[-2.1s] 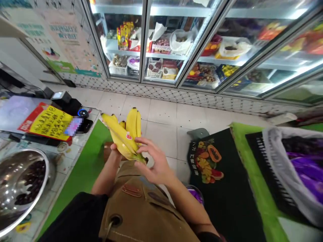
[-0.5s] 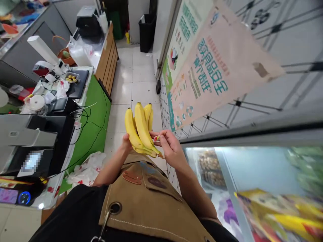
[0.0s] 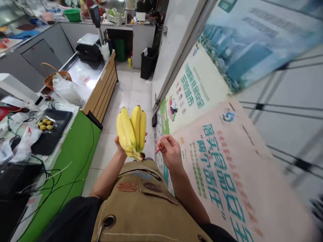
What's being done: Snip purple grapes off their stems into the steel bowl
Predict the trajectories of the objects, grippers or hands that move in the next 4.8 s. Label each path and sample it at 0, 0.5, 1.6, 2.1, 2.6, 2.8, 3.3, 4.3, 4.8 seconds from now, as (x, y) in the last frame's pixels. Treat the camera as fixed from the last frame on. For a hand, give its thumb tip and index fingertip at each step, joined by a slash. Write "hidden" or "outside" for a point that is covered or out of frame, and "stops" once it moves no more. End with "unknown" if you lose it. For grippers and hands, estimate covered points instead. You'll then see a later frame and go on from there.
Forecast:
bunch of yellow bananas: (131, 132) (139, 78) (133, 32) (123, 23) (103, 18) (95, 19) (79, 17) (54, 31) (52, 23)
clear printed plastic bag: hidden hidden hidden hidden hidden hidden hidden (57, 3) (67, 14)
small red fruit sticker: (158, 150) (159, 89) hidden hidden hidden hidden hidden hidden hidden
left hand: (117, 136)/(135, 125) (135, 69)/(139, 71) (131, 24)/(135, 27) (122, 15)/(123, 18) (102, 9)/(102, 14) (95, 10)/(94, 16) (79, 12)/(77, 17) (52, 25)/(48, 28) (53, 14)/(51, 16)
right hand: (161, 137)/(161, 144) (157, 86)/(157, 88) (152, 41)/(151, 45) (133, 29)/(133, 32) (114, 22)/(114, 28) (102, 13)/(98, 15) (77, 3)/(77, 7) (56, 22)/(56, 22) (70, 16)/(70, 17)

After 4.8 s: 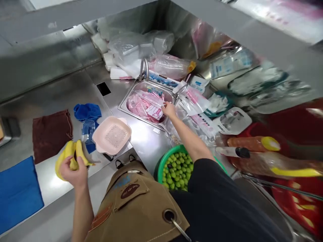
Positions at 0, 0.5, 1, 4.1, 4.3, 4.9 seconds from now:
clear printed plastic bag: (157, 104) (156, 95) (157, 108) outside outside outside
left hand: (79, 155)/(73, 154) (122, 131)/(122, 131) (155, 113)/(155, 113) unknown
right hand: (161, 107)/(162, 103) (162, 92)/(165, 97) (169, 114)/(169, 116) (67, 204)/(74, 200) (53, 233)/(63, 221) outside

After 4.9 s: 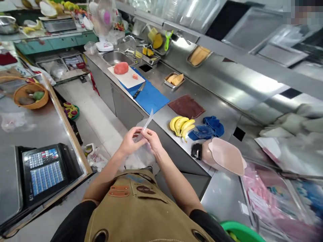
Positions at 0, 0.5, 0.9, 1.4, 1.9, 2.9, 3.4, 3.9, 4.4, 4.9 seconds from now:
clear printed plastic bag: (143, 138) (137, 135) (134, 132) (132, 132) (130, 134) (131, 132) (131, 132) (132, 134) (121, 141) (117, 142)
left hand: (146, 138)/(143, 129) (133, 142)/(135, 135) (132, 144)/(133, 137) (129, 145)/(132, 140) (128, 147)/(131, 143) (124, 144)/(130, 144) (126, 146)/(131, 144) (128, 148)/(131, 143) (123, 143)/(122, 147) (124, 145)/(123, 147)
right hand: (142, 131)/(144, 136) (130, 135)/(130, 139) (129, 136)/(129, 140) (125, 139)/(127, 141) (122, 141)/(126, 144) (122, 142)/(125, 143) (123, 144)/(126, 144) (123, 144)/(129, 144) (121, 148)/(126, 142) (120, 145)/(121, 142)

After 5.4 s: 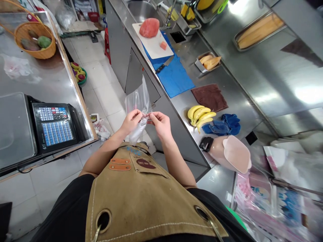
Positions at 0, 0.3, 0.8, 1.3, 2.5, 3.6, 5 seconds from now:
clear printed plastic bag: (139, 108) (143, 110) (149, 112) (146, 103) (152, 98) (150, 95) (170, 64)
left hand: (145, 113)/(141, 117) (130, 106)/(128, 110) (138, 109)/(131, 102) (144, 109)/(141, 110) (134, 82)/(136, 81) unknown
right hand: (148, 114)/(148, 115) (157, 113)/(159, 117) (153, 120)/(157, 117) (162, 102)/(161, 108) (163, 102)/(161, 103) (154, 107)/(152, 109) (197, 66)/(194, 71)

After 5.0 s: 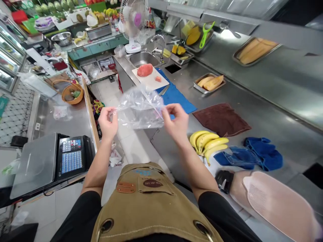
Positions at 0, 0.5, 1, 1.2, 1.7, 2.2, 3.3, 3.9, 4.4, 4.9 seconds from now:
clear printed plastic bag: (140, 109) (138, 159) (141, 150) (141, 143) (158, 142) (161, 138) (164, 142) (165, 143) (164, 141) (164, 136)
left hand: (115, 112)/(115, 111) (126, 148)/(122, 148) (132, 141)/(130, 141) (138, 132)/(136, 133) (152, 134)/(147, 136) (155, 132)/(151, 133) (161, 133)/(156, 133) (163, 133)/(157, 132) (163, 131)/(157, 131) (162, 126)/(158, 126)
right hand: (161, 108)/(162, 111) (148, 142)/(149, 139) (173, 167)/(174, 168) (193, 167)/(185, 164) unknown

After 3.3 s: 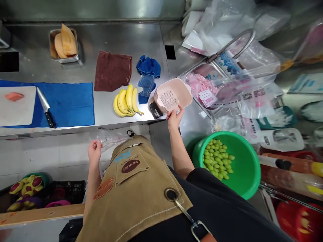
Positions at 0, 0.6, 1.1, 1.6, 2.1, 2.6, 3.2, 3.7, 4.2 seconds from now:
bunch of yellow bananas: (127, 102) (127, 102) (127, 102) (127, 102) (123, 95) (96, 117) (102, 149) (93, 141) (92, 142)
clear printed plastic bag: (111, 138) (112, 138) (110, 139) (104, 139) (91, 142) (89, 150) (83, 165) (64, 166) (73, 181)
left hand: (100, 139)/(98, 141) (100, 138)/(98, 140) (98, 137)/(97, 140) (90, 139)/(90, 140) (76, 133)/(76, 133) (72, 140)/(69, 135) (83, 147)/(81, 141) (87, 150)/(83, 143) (75, 158)/(68, 156)
right hand: (174, 106)/(177, 106) (172, 109)/(180, 107) (168, 111)/(173, 112) (129, 116)/(134, 104) (128, 103)/(128, 91) (111, 114)/(119, 116) (112, 146)/(106, 138) (98, 139)/(108, 138) (104, 137)/(115, 138)

